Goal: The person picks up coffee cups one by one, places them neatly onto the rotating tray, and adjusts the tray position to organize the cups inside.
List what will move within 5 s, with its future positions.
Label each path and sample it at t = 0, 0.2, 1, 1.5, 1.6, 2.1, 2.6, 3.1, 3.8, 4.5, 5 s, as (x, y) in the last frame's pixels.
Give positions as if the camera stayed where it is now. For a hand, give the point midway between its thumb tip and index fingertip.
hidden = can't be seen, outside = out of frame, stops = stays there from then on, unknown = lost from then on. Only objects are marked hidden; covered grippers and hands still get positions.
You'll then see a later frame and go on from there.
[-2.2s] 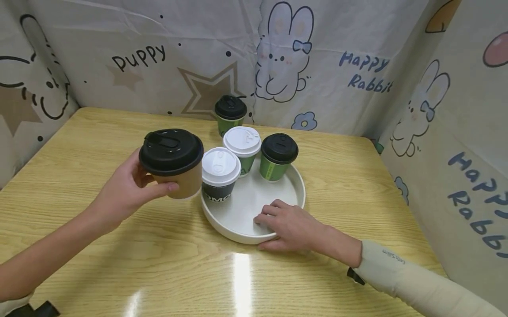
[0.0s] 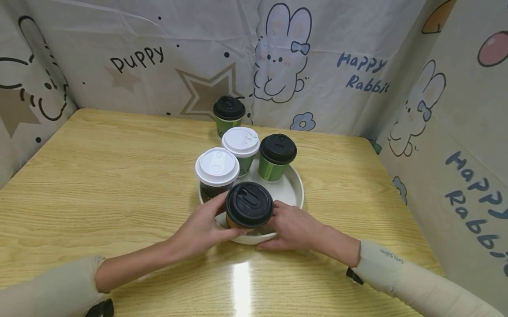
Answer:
brown paper cup with black lid: (248, 209) (249, 211) (242, 208) (239, 207) (238, 207) (238, 208) (239, 208) (240, 207) (238, 206) (229, 199) (226, 197)
black paper cup with white lid: (217, 174) (217, 174) (217, 174) (217, 174) (217, 174) (217, 174) (217, 174) (217, 174) (215, 171) (220, 163) (222, 161)
green paper cup with white lid: (240, 151) (240, 151) (240, 151) (240, 151) (240, 151) (240, 151) (240, 151) (240, 151) (243, 150) (253, 150) (255, 150)
green paper cup with flat black lid: (276, 158) (276, 158) (276, 158) (276, 158) (276, 158) (276, 158) (276, 158) (276, 158) (278, 160) (285, 165) (287, 167)
left hand: (241, 210) (239, 211) (230, 210) (227, 210) (224, 209) (213, 206) (238, 207) (246, 212) (244, 211) (234, 204) (230, 201)
right hand: (251, 234) (251, 235) (251, 232) (251, 231) (251, 231) (251, 231) (250, 231) (250, 231) (247, 232) (238, 234) (235, 233)

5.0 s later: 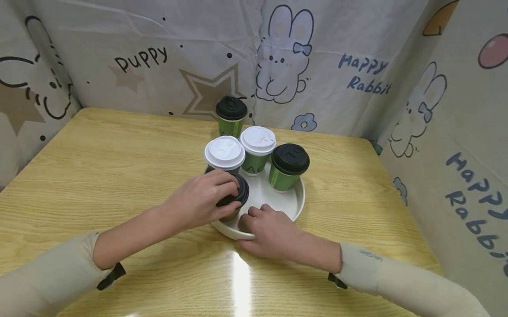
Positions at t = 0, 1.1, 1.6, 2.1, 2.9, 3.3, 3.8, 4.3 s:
brown paper cup with black lid: (228, 195) (227, 195) (225, 192) (222, 188) (221, 181) stops
black paper cup with white lid: (225, 159) (225, 160) (227, 156) (231, 154) (236, 151) stops
green paper cup with white lid: (257, 150) (258, 150) (261, 150) (267, 152) (272, 154) stops
green paper cup with flat black lid: (288, 166) (288, 166) (290, 170) (293, 174) (294, 180) stops
left hand: (232, 200) (232, 200) (228, 196) (223, 190) (220, 184) (221, 183) (214, 140) (204, 117)
right hand: (237, 232) (267, 225) (263, 227) (255, 229) (249, 229) stops

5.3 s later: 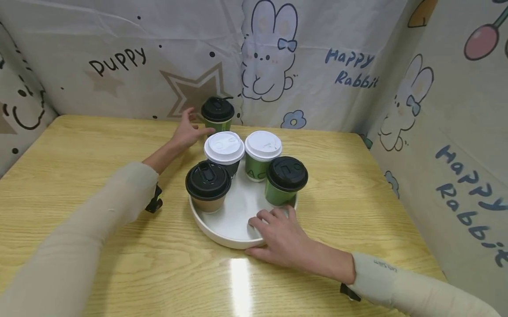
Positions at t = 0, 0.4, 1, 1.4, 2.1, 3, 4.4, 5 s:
green paper cup with tabbed black lid: (217, 115) (217, 115) (216, 114) (205, 113) (177, 120) (134, 141) (186, 197) (214, 207)
left hand: (200, 120) (207, 121) (211, 121) (200, 118) (177, 121) (141, 142) (196, 182) (217, 197)

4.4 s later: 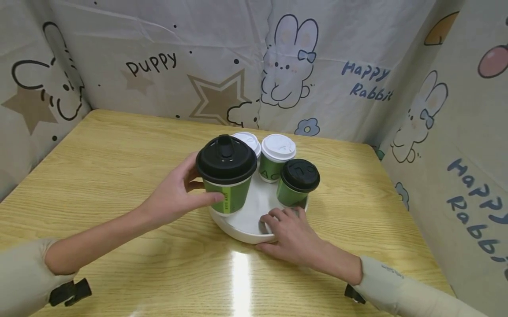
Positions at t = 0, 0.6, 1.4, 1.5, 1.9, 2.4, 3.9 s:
green paper cup with tabbed black lid: (227, 174) (245, 188) (255, 197) (256, 198) (261, 200) (267, 202) (268, 205)
left hand: (218, 174) (235, 190) (246, 199) (247, 200) (252, 199) (257, 200) (260, 203)
right hand: (254, 231) (255, 230) (269, 210) (273, 208) (283, 203) (283, 206) (275, 209)

